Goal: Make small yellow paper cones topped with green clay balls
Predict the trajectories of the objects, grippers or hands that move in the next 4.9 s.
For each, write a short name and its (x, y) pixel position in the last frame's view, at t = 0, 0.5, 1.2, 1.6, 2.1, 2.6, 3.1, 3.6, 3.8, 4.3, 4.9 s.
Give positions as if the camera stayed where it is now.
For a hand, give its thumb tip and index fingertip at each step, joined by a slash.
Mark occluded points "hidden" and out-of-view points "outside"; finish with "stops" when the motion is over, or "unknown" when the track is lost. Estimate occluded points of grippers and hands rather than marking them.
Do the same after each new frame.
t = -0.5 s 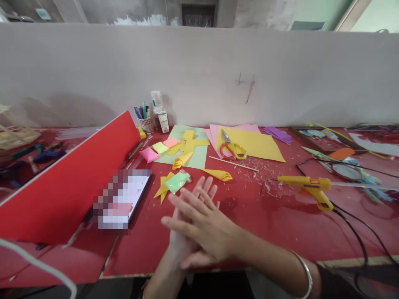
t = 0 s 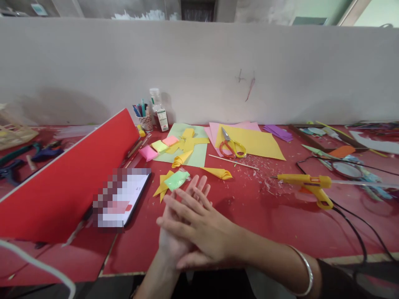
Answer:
right hand: (172, 274)/(154, 223) (167, 285)/(146, 230) (170, 283)/(147, 235) (170, 294)/(146, 244) (176, 294)/(151, 243) outside/(149, 248) outside/(151, 242) (181, 297)/(155, 239) (177, 267)/(157, 218) (189, 286)/(161, 238) (185, 270)/(162, 228)

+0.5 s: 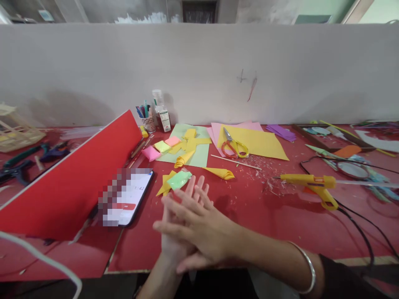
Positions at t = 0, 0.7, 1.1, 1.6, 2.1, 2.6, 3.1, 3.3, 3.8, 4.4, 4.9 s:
left hand: (172, 207)/(171, 184) (193, 207)/(189, 182) unknown
right hand: (170, 283)/(150, 229) (174, 281)/(151, 233) (173, 291)/(150, 242) (179, 292)/(154, 241) (178, 297)/(153, 247) (181, 297)/(155, 241) (184, 295)/(159, 238) (180, 265)/(160, 217) (192, 284)/(164, 237) (188, 268)/(165, 227) (198, 210)/(189, 198)

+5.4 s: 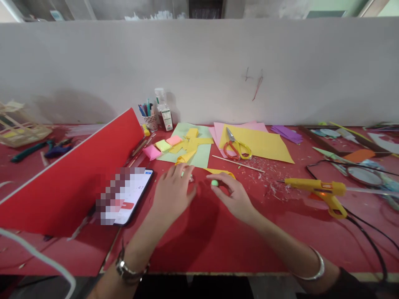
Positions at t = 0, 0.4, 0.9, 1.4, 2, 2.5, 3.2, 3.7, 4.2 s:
yellow paper cone: (185, 157) (188, 157) (190, 153) (200, 174) (186, 175) (207, 179) stops
small green clay ball: (214, 183) (214, 186) (214, 184) (218, 176) (215, 181) (221, 174) (221, 175) (217, 174) (216, 173)
left hand: (199, 183)/(198, 170) (187, 164)/(180, 151) (188, 160)/(185, 153) (199, 165)/(195, 151) (183, 153)/(189, 156) (214, 189)/(215, 182) (208, 189)/(207, 187) (206, 189)/(204, 187) (206, 187)/(203, 185)
right hand: (213, 187)/(206, 181) (214, 188)/(204, 184) (216, 187)/(204, 180) (220, 178)/(212, 172) (214, 183)/(212, 179) (221, 175)/(219, 172) (219, 176)/(219, 172) (220, 178)/(216, 171) (219, 178)/(214, 169)

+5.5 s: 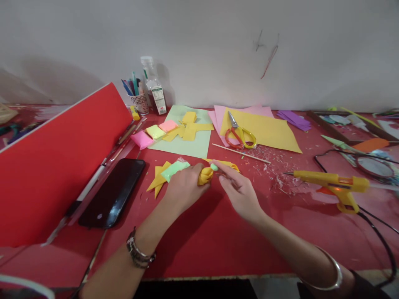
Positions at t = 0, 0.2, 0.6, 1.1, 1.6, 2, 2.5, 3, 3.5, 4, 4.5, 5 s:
yellow paper cone: (206, 175) (207, 175) (209, 175) (210, 171) (209, 174) (210, 172) (210, 171) (208, 173) (209, 181) (210, 180) (209, 188) (206, 187)
small green clay ball: (214, 167) (217, 167) (221, 171) (221, 169) (222, 170) (223, 172) (224, 170) (220, 162) (224, 165) (224, 168) (225, 171) (222, 168)
left hand: (205, 181)/(201, 179) (207, 181)/(203, 175) (207, 179)/(205, 171) (204, 177)/(205, 167) (206, 180)/(205, 160) (199, 177)/(204, 160) (202, 177)/(204, 162) (211, 181)/(211, 170) (218, 187)/(220, 176) (218, 187)/(220, 178) (220, 189)/(224, 187) (217, 185)/(217, 188)
right hand: (219, 178)/(211, 161) (224, 174)/(222, 150) (220, 174)/(214, 164) (221, 174)/(220, 161) (222, 174)/(220, 163) (222, 170)/(220, 165) (227, 168)/(221, 158) (226, 174)/(217, 154) (226, 171)/(218, 158) (229, 170)/(223, 155) (224, 174)/(215, 166) (229, 172)/(217, 161)

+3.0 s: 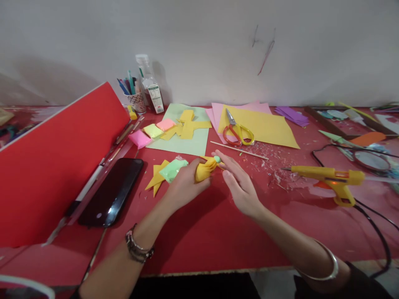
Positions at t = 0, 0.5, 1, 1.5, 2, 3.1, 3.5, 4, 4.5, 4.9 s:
yellow paper cone: (205, 170) (207, 178) (207, 177) (207, 185) (204, 184) (209, 178) (211, 178) (211, 172) (216, 182) (211, 189)
small green clay ball: (217, 159) (221, 161) (221, 164) (222, 168) (218, 164) (220, 165) (227, 168) (227, 167) (235, 176) (223, 198)
left hand: (209, 178)/(208, 167) (215, 183)/(218, 173) (215, 184)/(218, 175) (217, 185)/(221, 183) (214, 181)/(214, 185) (216, 183)/(215, 183) (219, 186)/(214, 173) (207, 178)/(210, 167) (221, 188)/(227, 172) (223, 190)/(229, 180)
right hand: (223, 170)/(213, 151) (223, 167)/(215, 155) (226, 167)/(220, 151) (220, 170)/(212, 163) (226, 168)/(214, 158) (227, 170)/(215, 157) (226, 169)/(213, 163) (226, 170)/(217, 156) (221, 180)/(212, 164) (208, 203)/(198, 182)

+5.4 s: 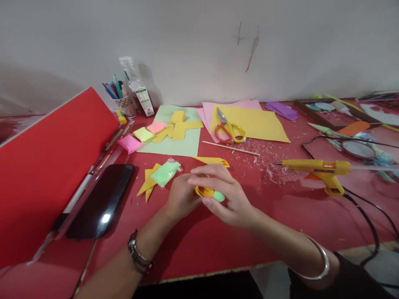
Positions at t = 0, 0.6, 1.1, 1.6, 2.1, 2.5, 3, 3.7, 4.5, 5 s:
yellow paper cone: (204, 192) (207, 193) (207, 191) (216, 187) (215, 184) (194, 179) (197, 175) (205, 172) (196, 185) (197, 183)
small green clay ball: (218, 196) (224, 198) (221, 196) (224, 189) (226, 183) (198, 155) (184, 163) (187, 162) (176, 180) (181, 171)
left hand: (208, 186)/(210, 187) (207, 188)/(205, 193) (210, 188)/(209, 186) (205, 187)/(203, 185) (201, 185)/(203, 181) (207, 178)/(211, 184) (203, 176)/(207, 169) (189, 164)/(193, 158) (168, 157)/(195, 159) (165, 160)/(193, 164)
right hand: (202, 199)/(188, 184) (209, 196)/(189, 182) (210, 201)/(195, 169) (226, 172)/(207, 151) (230, 168)/(211, 148) (232, 159)/(211, 152) (196, 194)/(195, 160) (203, 182)/(200, 178) (199, 195)/(198, 195) (195, 201)/(193, 199)

